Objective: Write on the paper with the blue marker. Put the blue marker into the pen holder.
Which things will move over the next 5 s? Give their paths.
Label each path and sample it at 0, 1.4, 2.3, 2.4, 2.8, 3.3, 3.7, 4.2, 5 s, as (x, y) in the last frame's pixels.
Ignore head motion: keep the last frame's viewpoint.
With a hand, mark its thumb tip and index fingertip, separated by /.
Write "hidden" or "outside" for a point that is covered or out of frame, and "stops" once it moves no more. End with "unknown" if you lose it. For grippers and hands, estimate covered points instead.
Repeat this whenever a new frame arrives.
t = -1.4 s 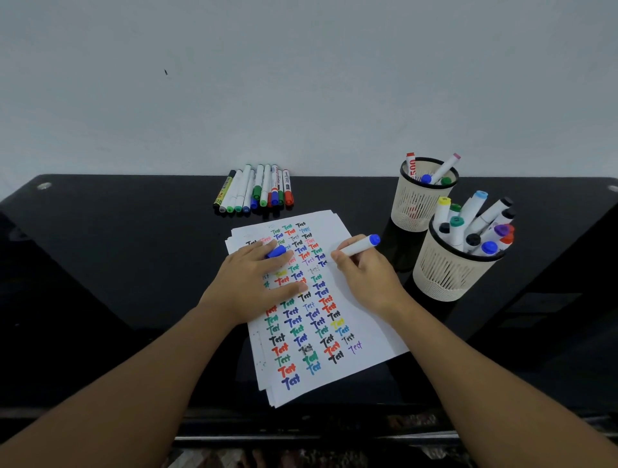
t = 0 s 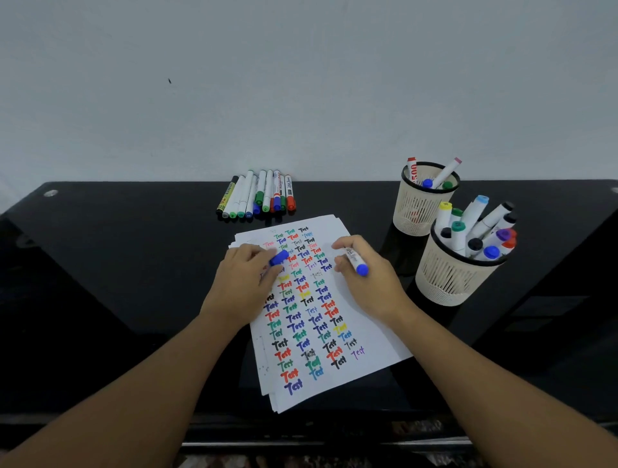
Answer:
blue whiteboard marker: (354, 260) (309, 264) (323, 253) (326, 243) (323, 230) (390, 132) (428, 143) (421, 155) (410, 174)
blue marker cap: (279, 258) (287, 262) (312, 245) (316, 236) (350, 201) (375, 163) (416, 175) hidden hidden
left hand: (278, 264)/(272, 243) (274, 273)/(281, 253) (293, 276)/(277, 251) (293, 276)/(277, 252) (301, 283)/(285, 249) (303, 287)/(287, 248) (303, 287)/(286, 249) (300, 281)/(280, 248) (297, 276)/(275, 249)
right hand: (341, 259)/(334, 247) (311, 262)/(300, 240) (316, 255)/(300, 230) (320, 245)/(301, 228) (313, 234)/(318, 217) (381, 139)/(392, 132) (417, 153)/(431, 149) (388, 145)/(392, 147) (294, 215)/(285, 202)

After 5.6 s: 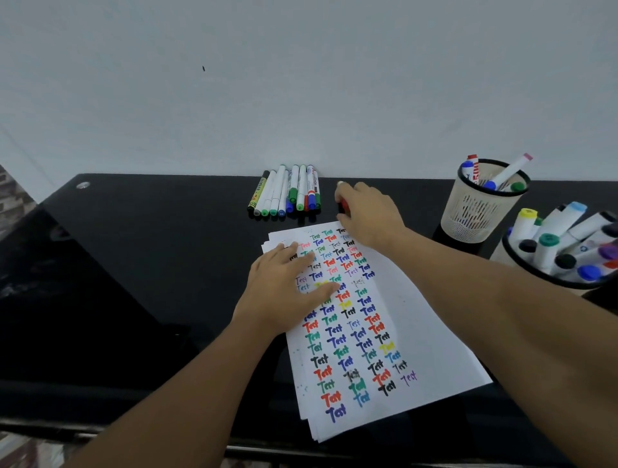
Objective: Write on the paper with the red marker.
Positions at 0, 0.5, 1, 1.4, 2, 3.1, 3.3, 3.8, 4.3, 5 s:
red whiteboard marker: (343, 197) (363, 207) (348, 268) (346, 274) (396, 276) (417, 269) (413, 270) (407, 272) (412, 271) (417, 268)
red marker cap: (345, 206) (355, 204) (337, 265) (331, 271) (318, 265) stops
left hand: (337, 285)/(312, 251) (336, 282)/(311, 250) (326, 279)/(317, 245) (323, 280)/(323, 261) (314, 269)/(307, 247) (350, 302)/(338, 259) stops
right hand: (340, 210)/(340, 199) (355, 209)/(354, 198) (342, 267)/(336, 257) (331, 273)/(330, 263) (389, 246)/(364, 249) (384, 270)/(384, 276) (383, 271)/(383, 279) (378, 273)/(383, 289) (384, 272)/(388, 284) (389, 271)/(393, 286)

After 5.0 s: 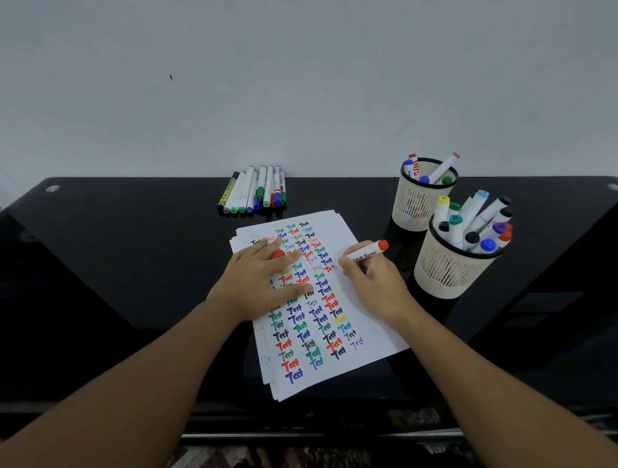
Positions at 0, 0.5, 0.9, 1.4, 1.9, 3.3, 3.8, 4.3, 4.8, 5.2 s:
red whiteboard marker: (365, 252) (366, 252) (366, 253) (363, 255) (345, 246) (315, 242) (328, 252) (327, 236) (354, 190) (412, 122)
red marker cap: (278, 254) (277, 255) (277, 254) (276, 258) (277, 255) (302, 233) (315, 243) (345, 210) (334, 207) (395, 154)
left hand: (309, 284)/(300, 249) (309, 285)/(299, 249) (309, 284)/(299, 249) (287, 264)/(273, 232) (275, 259)/(277, 247) (295, 270)/(274, 228) (299, 275)/(280, 247) stops
right hand: (342, 256)/(347, 270) (343, 255)/(347, 268) (343, 254)/(349, 268) (345, 251)/(341, 246) (334, 236)/(324, 224) (312, 248)/(297, 210) (321, 256)/(306, 226) (334, 233)/(320, 214) (339, 192)/(344, 191) (401, 129)/(409, 130)

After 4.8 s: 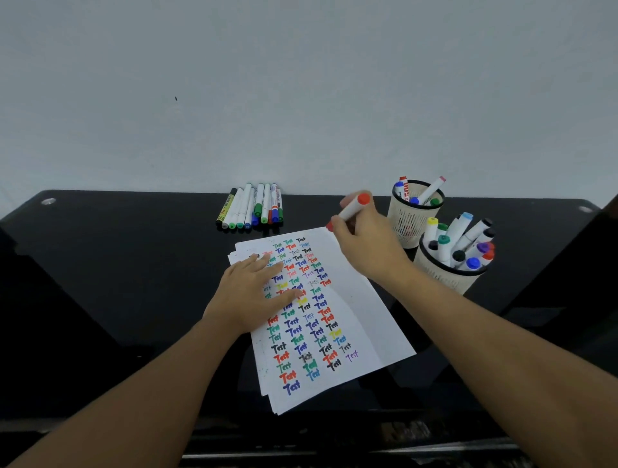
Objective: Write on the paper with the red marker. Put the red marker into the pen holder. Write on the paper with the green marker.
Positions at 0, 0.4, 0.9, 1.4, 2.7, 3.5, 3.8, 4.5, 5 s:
red whiteboard marker: (350, 210) (403, 151) (411, 171) hidden (400, 194) stops
red marker cap: (331, 226) (387, 178) hidden hidden hidden hidden hidden hidden hidden
green whiteboard marker: (280, 203) (280, 203) (280, 203) (280, 203) (280, 204) (294, 208) (296, 220) (304, 276) (306, 278)
green marker cap: (281, 215) (281, 215) (281, 215) (281, 215) (281, 216) (289, 210) (289, 217) (293, 274) (292, 276)
left hand: (298, 291)/(281, 260) (298, 290)/(281, 260) (298, 290)/(280, 260) (297, 290)/(279, 260) (293, 283)/(274, 255) (293, 282)/(274, 256) (293, 282)/(273, 254) (287, 279)/(283, 256) (282, 282)/(285, 269)
right hand: (337, 212)/(341, 211) (393, 156)/(400, 157) (402, 180)/(414, 179) (396, 176)/(409, 168) (288, 223)/(284, 213) (293, 212)/(290, 199) (288, 219)/(287, 213) (297, 274)/(301, 276) (292, 278)/(299, 272)

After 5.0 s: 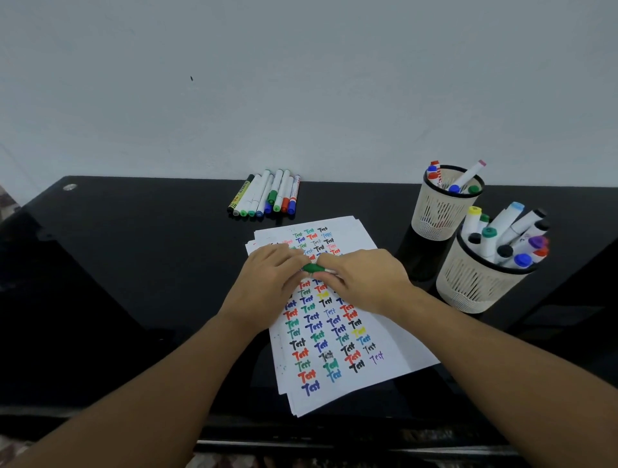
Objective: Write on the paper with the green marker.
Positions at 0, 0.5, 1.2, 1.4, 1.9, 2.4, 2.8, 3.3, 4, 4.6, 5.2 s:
green whiteboard marker: (327, 270) (373, 271) (390, 260) (392, 274) (387, 271) (384, 273) (389, 273) (391, 272) (391, 271) (391, 271) (396, 272)
green marker cap: (313, 268) (301, 262) stops
left hand: (302, 274)/(305, 260) (298, 268)/(295, 250) (330, 294)/(319, 259) (334, 298)/(319, 258) (336, 299)/(317, 257) (336, 302)/(318, 259) (337, 299)/(318, 257) (336, 300)/(317, 258) (336, 301)/(318, 259) (336, 300)/(317, 258) (318, 279)/(303, 237)
right hand: (313, 271)/(320, 264) (370, 250)/(353, 248) (364, 261)/(359, 262) (364, 274)/(369, 274) (361, 271)/(363, 285) (359, 273)/(361, 285) (363, 274)/(363, 283) (364, 273)/(366, 284) (366, 272)/(369, 290) (368, 272)/(374, 290) (372, 266)/(372, 258)

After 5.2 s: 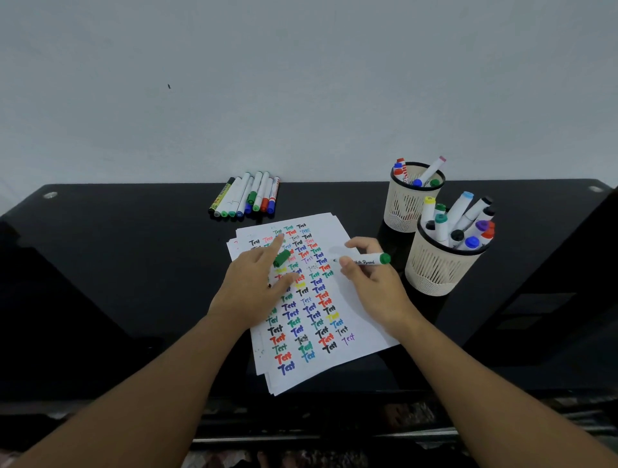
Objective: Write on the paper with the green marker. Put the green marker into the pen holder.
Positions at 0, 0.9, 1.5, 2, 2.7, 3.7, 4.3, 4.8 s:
green whiteboard marker: (364, 260) (324, 263) (315, 265) (326, 260) (322, 234) (427, 136) (414, 160) (403, 178)
green marker cap: (281, 258) (284, 260) (290, 267) (314, 246) (352, 213) (412, 170) hidden hidden
left hand: (294, 271)/(279, 233) (278, 263)/(279, 249) (283, 274)/(288, 258) (300, 278)/(282, 248) (301, 278)/(284, 252) (300, 278)/(283, 252) (299, 277)/(279, 250) (297, 273)/(275, 249)
right hand: (343, 256)/(343, 249) (326, 266)/(323, 256) (314, 263)/(307, 254) (318, 254)/(299, 223) (321, 246)/(315, 223) (414, 143)/(427, 140) (396, 151)/(399, 154) (297, 219)/(283, 203)

